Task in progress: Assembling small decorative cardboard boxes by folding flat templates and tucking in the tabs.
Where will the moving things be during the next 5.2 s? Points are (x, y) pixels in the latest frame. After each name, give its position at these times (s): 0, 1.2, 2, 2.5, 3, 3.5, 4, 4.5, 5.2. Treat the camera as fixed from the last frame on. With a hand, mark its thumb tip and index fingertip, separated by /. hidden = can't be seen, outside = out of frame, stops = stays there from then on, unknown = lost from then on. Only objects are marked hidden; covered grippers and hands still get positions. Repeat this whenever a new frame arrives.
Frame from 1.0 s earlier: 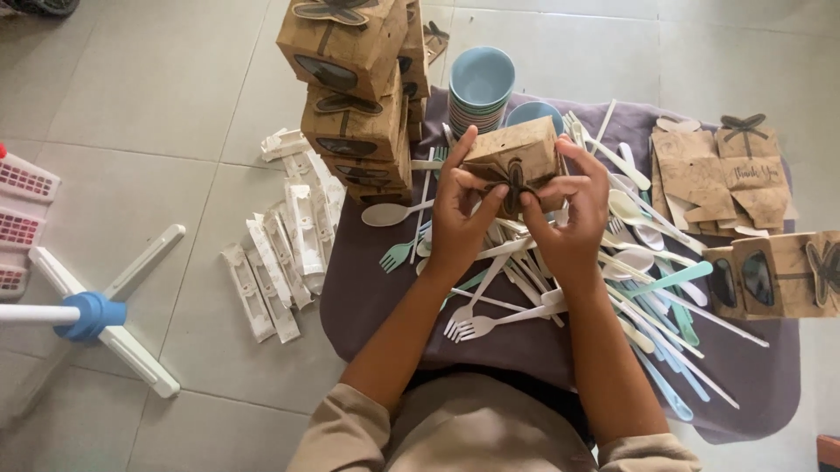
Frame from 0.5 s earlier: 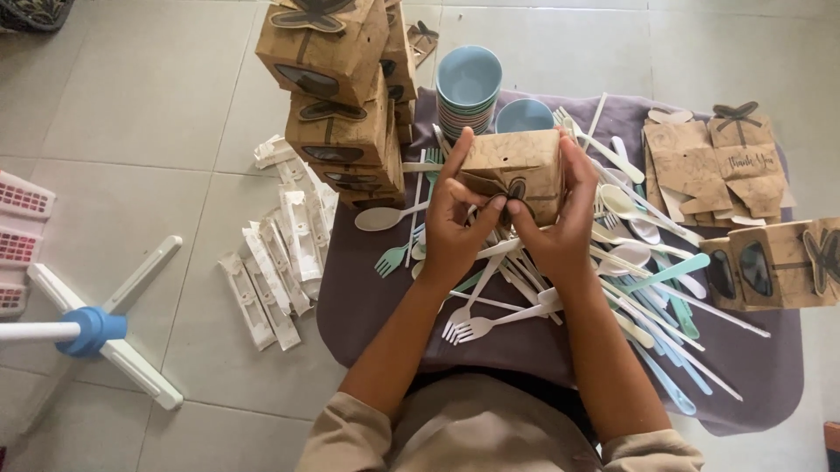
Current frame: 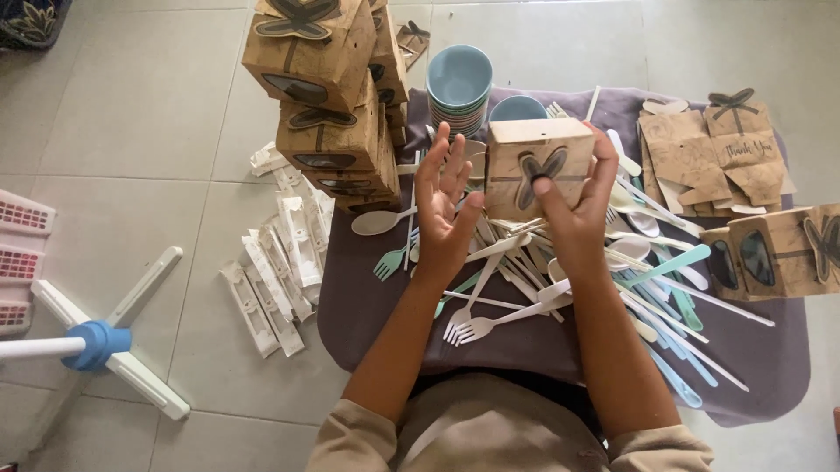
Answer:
assembled brown cardboard box with bow: (538, 167) (520, 158) outside outside outside stops
flat brown cardboard box template: (710, 155) (710, 155) (710, 155) (710, 155) (710, 155) (710, 155) (725, 159) (725, 158) (636, 133)
left hand: (482, 195)/(442, 142) (479, 184)/(449, 140) (487, 187)/(478, 157) (480, 182)/(474, 154) (484, 185)/(481, 159) (492, 191)/(489, 162) (492, 192)/(490, 161) (491, 192)/(490, 163) (501, 194)/(496, 156)
right hand: (539, 185)/(590, 131) (534, 186)/(581, 129) outside outside outside (642, 165)/(677, 131) (644, 167)/(673, 132) (670, 152)/(676, 134) (688, 137)/(729, 138)

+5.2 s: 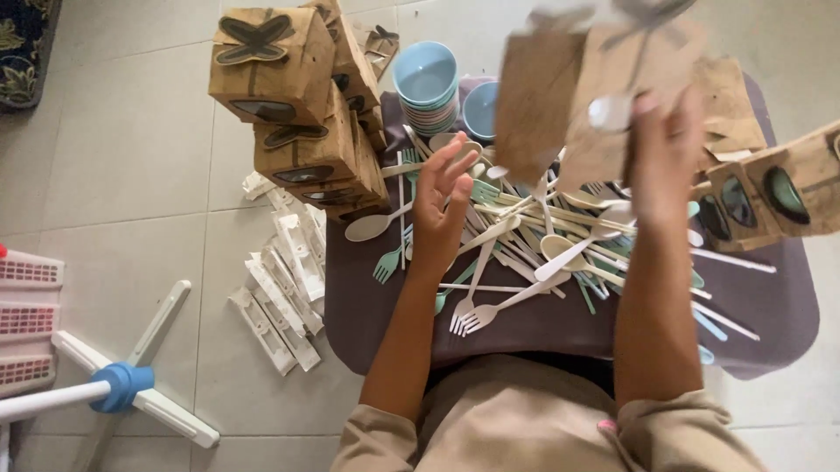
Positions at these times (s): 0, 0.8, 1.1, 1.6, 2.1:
flat brown cardboard box template: (593, 102) (558, 122) (524, 152) (525, 158) (589, 120)
left hand: (470, 183)/(460, 147) (478, 194)/(468, 155) (497, 226)/(476, 187) (503, 220)/(472, 170) (533, 223)/(485, 149)
right hand: (647, 98)/(692, 92) (608, 123)/(610, 114) (569, 141)/(587, 120) (510, 189)/(609, 117) (580, 139)/(656, 92)

